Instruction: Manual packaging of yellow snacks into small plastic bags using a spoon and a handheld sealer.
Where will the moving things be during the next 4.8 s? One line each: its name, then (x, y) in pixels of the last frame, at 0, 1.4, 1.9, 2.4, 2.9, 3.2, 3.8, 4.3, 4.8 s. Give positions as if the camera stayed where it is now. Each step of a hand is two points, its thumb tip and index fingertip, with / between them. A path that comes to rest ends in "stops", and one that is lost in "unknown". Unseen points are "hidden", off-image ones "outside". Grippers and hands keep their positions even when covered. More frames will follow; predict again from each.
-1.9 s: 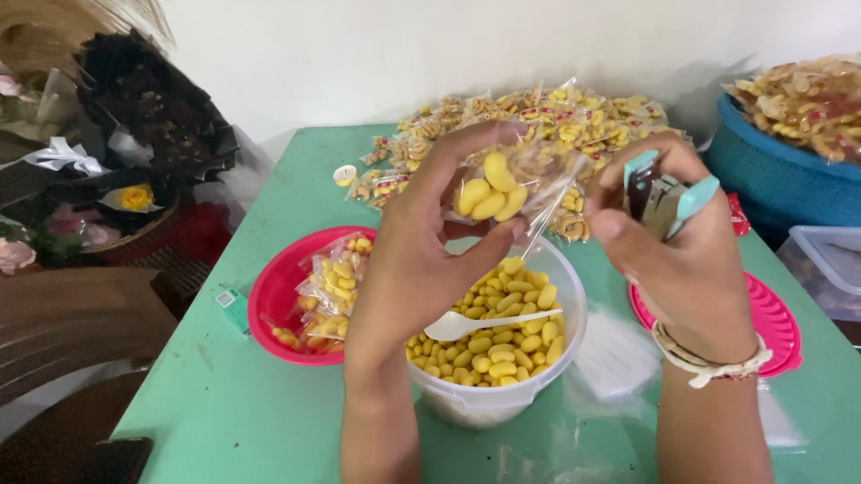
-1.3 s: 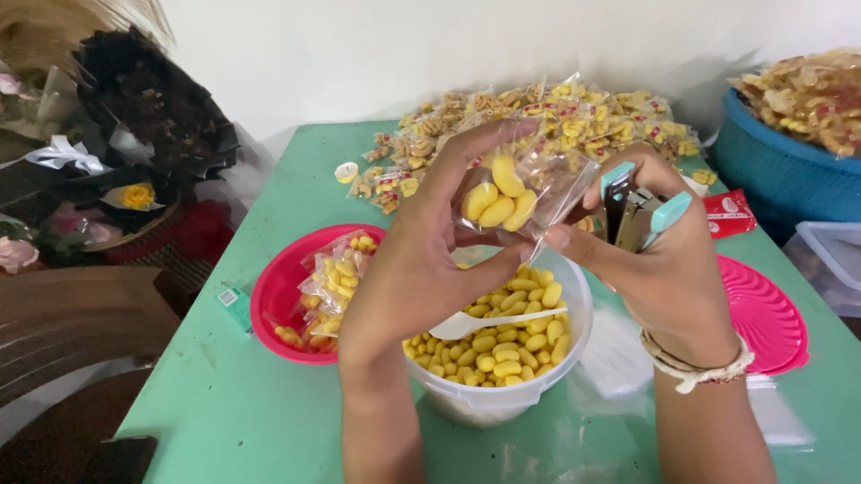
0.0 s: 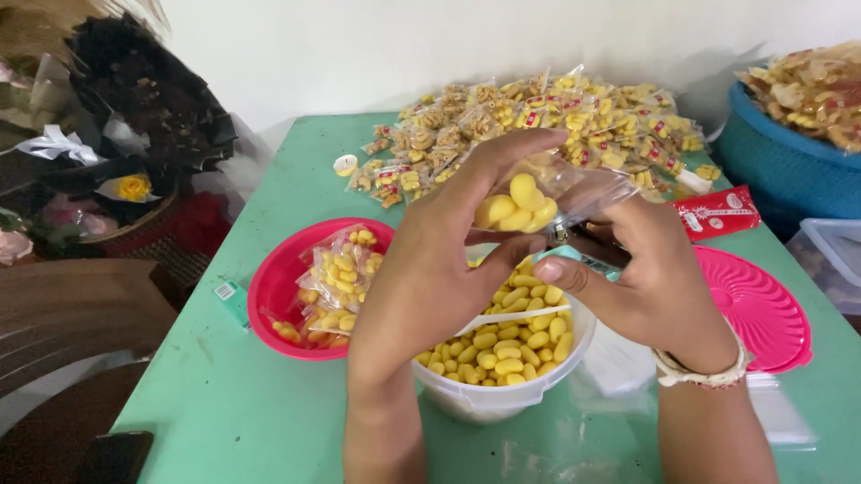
teal and metal stapler: (576, 251) (592, 204) (571, 262) (359, 247) (363, 241) (344, 254) (425, 246) (407, 230) (404, 227)
small clear bag of yellow snacks: (538, 199) (512, 141) (535, 148) (271, 102) (278, 115) (248, 117) (372, 99) (300, 137) (309, 145)
strip of staples: hidden hidden hidden (742, 359) (742, 359) (702, 329) (634, 278) (565, 172) hidden
left hand: (531, 237)/(558, 143) (549, 211)/(575, 170) (554, 225)/(591, 209) (258, 161)/(332, 154) (250, 192)/(310, 162) (228, 190)/(303, 156) (357, 129)/(416, 146) (270, 176)/(308, 163) (282, 179)/(305, 169)
right hand: (539, 263)/(553, 225) (594, 225)/(585, 158) (573, 315)/(609, 268) outside/(568, 444) unknown

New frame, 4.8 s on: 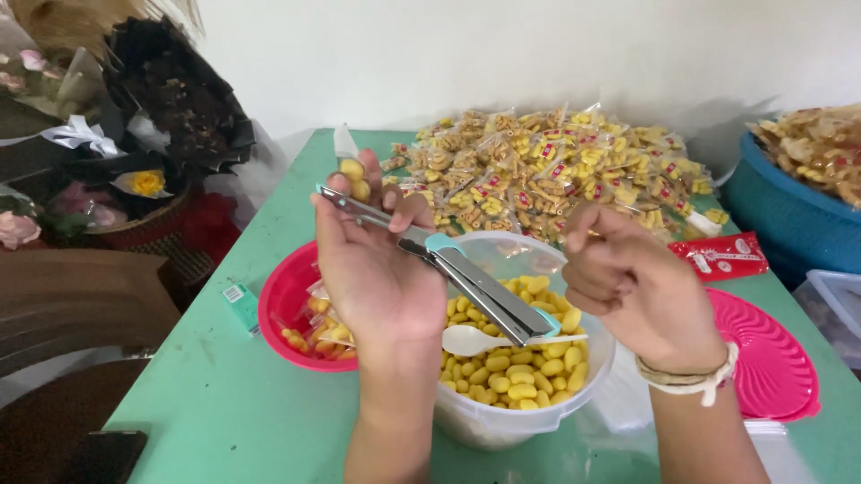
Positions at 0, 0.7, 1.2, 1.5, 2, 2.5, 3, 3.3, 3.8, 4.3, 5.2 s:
teal and metal stapler: (433, 251) (456, 267) (472, 277) (611, 291) (669, 328) (685, 327) (682, 330) (718, 335) (682, 315) (677, 319) (687, 304)
small clear bag of yellow snacks: (350, 164) (391, 168) (419, 168) (423, 184) (643, 223) (655, 226) (693, 232) (696, 244) (671, 225) (709, 232) (712, 230)
left hand: (318, 195)/(344, 187) (351, 190)/(378, 179) (387, 185)/(400, 184) (403, 170)/(408, 129) (667, 332)/(679, 290) (690, 333)/(684, 293) (699, 342)/(666, 286) (668, 359)/(690, 277) (702, 331)/(703, 281) (711, 349)/(668, 249) (705, 345)/(648, 281)
right hand: (584, 244)/(582, 246) (527, 330)/(550, 288) (549, 389)/(547, 325) (709, 369)/(704, 293) (669, 339)/(660, 286) (664, 337)/(674, 289) (697, 349)/(680, 289) (753, 355)/(715, 298) (725, 326)/(703, 276) (696, 338)/(668, 280) (685, 317)/(672, 259)

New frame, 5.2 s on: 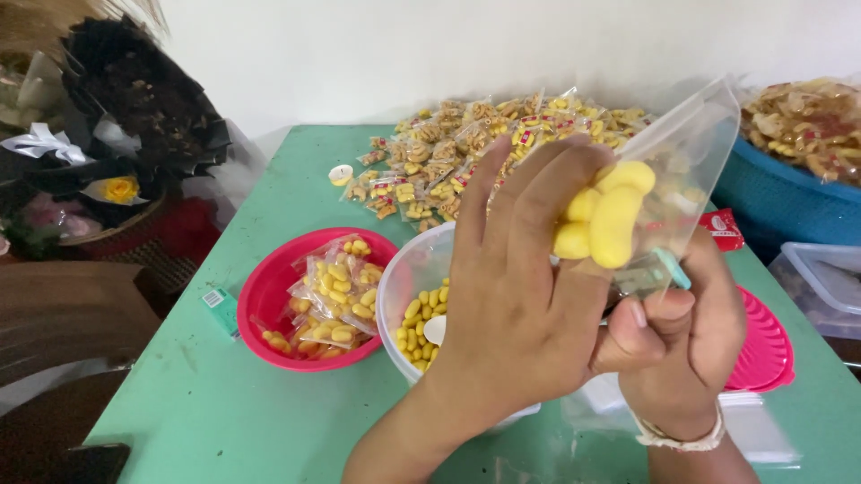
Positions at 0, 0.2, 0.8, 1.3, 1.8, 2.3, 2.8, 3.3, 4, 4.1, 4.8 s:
teal and metal stapler: (643, 278) (653, 284) (686, 264) (693, 217) (665, 248) (681, 256) (705, 298) (728, 266) (541, 244) (546, 246) (563, 231)
small clear bag of yellow snacks: (635, 199) (642, 208) (610, 199) (611, 386) (556, 445) stops
strip of staples: hidden hidden hidden hidden hidden hidden hidden hidden hidden (814, 292) (793, 277)
left hand: (645, 316)/(601, 257) (621, 304)/(625, 226) (612, 299)/(585, 271) (584, 434)/(610, 398) (686, 284)/(656, 213) (670, 279)/(656, 240) (665, 329)/(652, 286) (536, 233)/(484, 199) (554, 182)/(580, 190) (572, 197)/(594, 198) (602, 219)/(615, 217)
right hand: (646, 292)/(636, 235) (643, 306)/(645, 256) (733, 275)/(705, 231) (809, 156)/(767, 208) (735, 238)/(684, 206) (722, 283)/(682, 240) (749, 310)/(694, 275) outside/(851, 335) outside/(803, 321) outside/(801, 287) (842, 268)/(773, 230)

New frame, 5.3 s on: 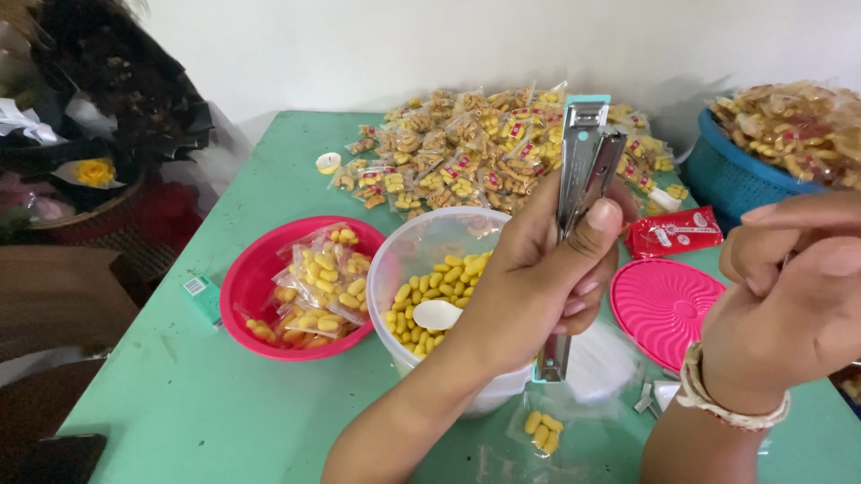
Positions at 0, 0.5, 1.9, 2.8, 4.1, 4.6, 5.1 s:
teal and metal stapler: (576, 222) (654, 238) (619, 205) (604, 238) (586, 245) (597, 253) (587, 275)
strip of staples: hidden hidden hidden hidden (643, 236) (614, 238) (603, 231)
left hand: (613, 210)/(629, 220) (674, 266)/(686, 208) (616, 217)/(565, 285) (610, 254)/(546, 320) (595, 279)/(600, 221) (604, 278)/(602, 218) (602, 275)/(601, 216)
right hand: (838, 246)/(764, 218) (683, 237)/(665, 196) (623, 231)/(622, 217) (633, 252)/(599, 201) (636, 232)/(680, 218) (628, 217)/(649, 219) (629, 212)/(628, 215)

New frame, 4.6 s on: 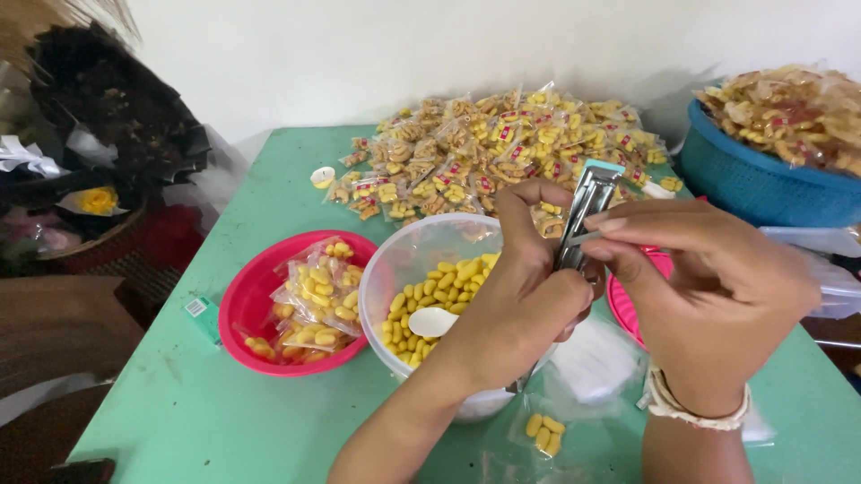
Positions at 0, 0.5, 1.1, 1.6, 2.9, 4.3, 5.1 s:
teal and metal stapler: (568, 255) (561, 277) (559, 285) (561, 345) (571, 340) (566, 302) (618, 356)
strip of staples: (584, 239) (572, 233) hidden hidden hidden (563, 235) (562, 247)
left hand: (575, 280)/(570, 220) (574, 277)/(572, 218) (571, 266)/(566, 221) (511, 236)/(529, 257) (526, 250)/(531, 271) (548, 235)/(575, 258) (593, 282)/(601, 305)
right hand: (596, 218)/(614, 219) (597, 213)/(594, 217) (594, 220)/(593, 206) (674, 309)/(646, 271) (556, 258)/(521, 235) (572, 241)/(570, 220) (572, 285)/(575, 272)

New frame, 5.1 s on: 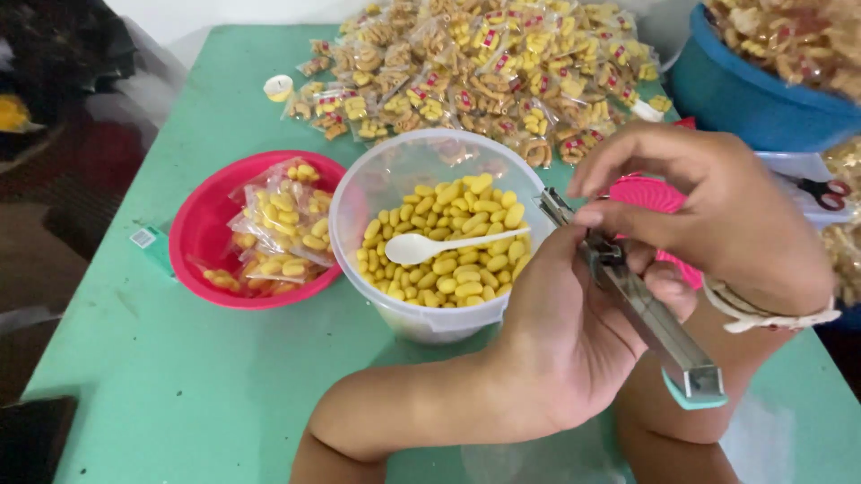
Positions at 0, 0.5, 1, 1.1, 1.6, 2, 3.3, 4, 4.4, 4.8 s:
teal and metal stapler: (626, 289) (591, 293) (613, 255) (590, 262) (572, 186) (588, 97) (581, 133) (644, 222) (700, 214) (726, 135)
strip of staples: (576, 168) (574, 176) (584, 188) (591, 178) (601, 116) hidden hidden hidden hidden hidden
left hand: (604, 210)/(615, 235) (536, 195)/(574, 253) (563, 171)/(632, 193) (555, 166)/(629, 197) (537, 163)/(551, 130) (625, 142)/(641, 64) (503, 110)/(534, 72) (657, 344)/(642, 181) (657, 290)/(625, 255) (599, 294)/(594, 300)
right hand: (581, 213)/(584, 199) (614, 182)/(560, 118) (606, 219)/(589, 168) (626, 229)/(605, 162) (623, 86)/(629, 98) (697, 90)/(685, 100) (635, 209)/(737, 166) (686, 256)/(757, 137) (724, 193)/(651, 127) (809, 99)/(776, 25)

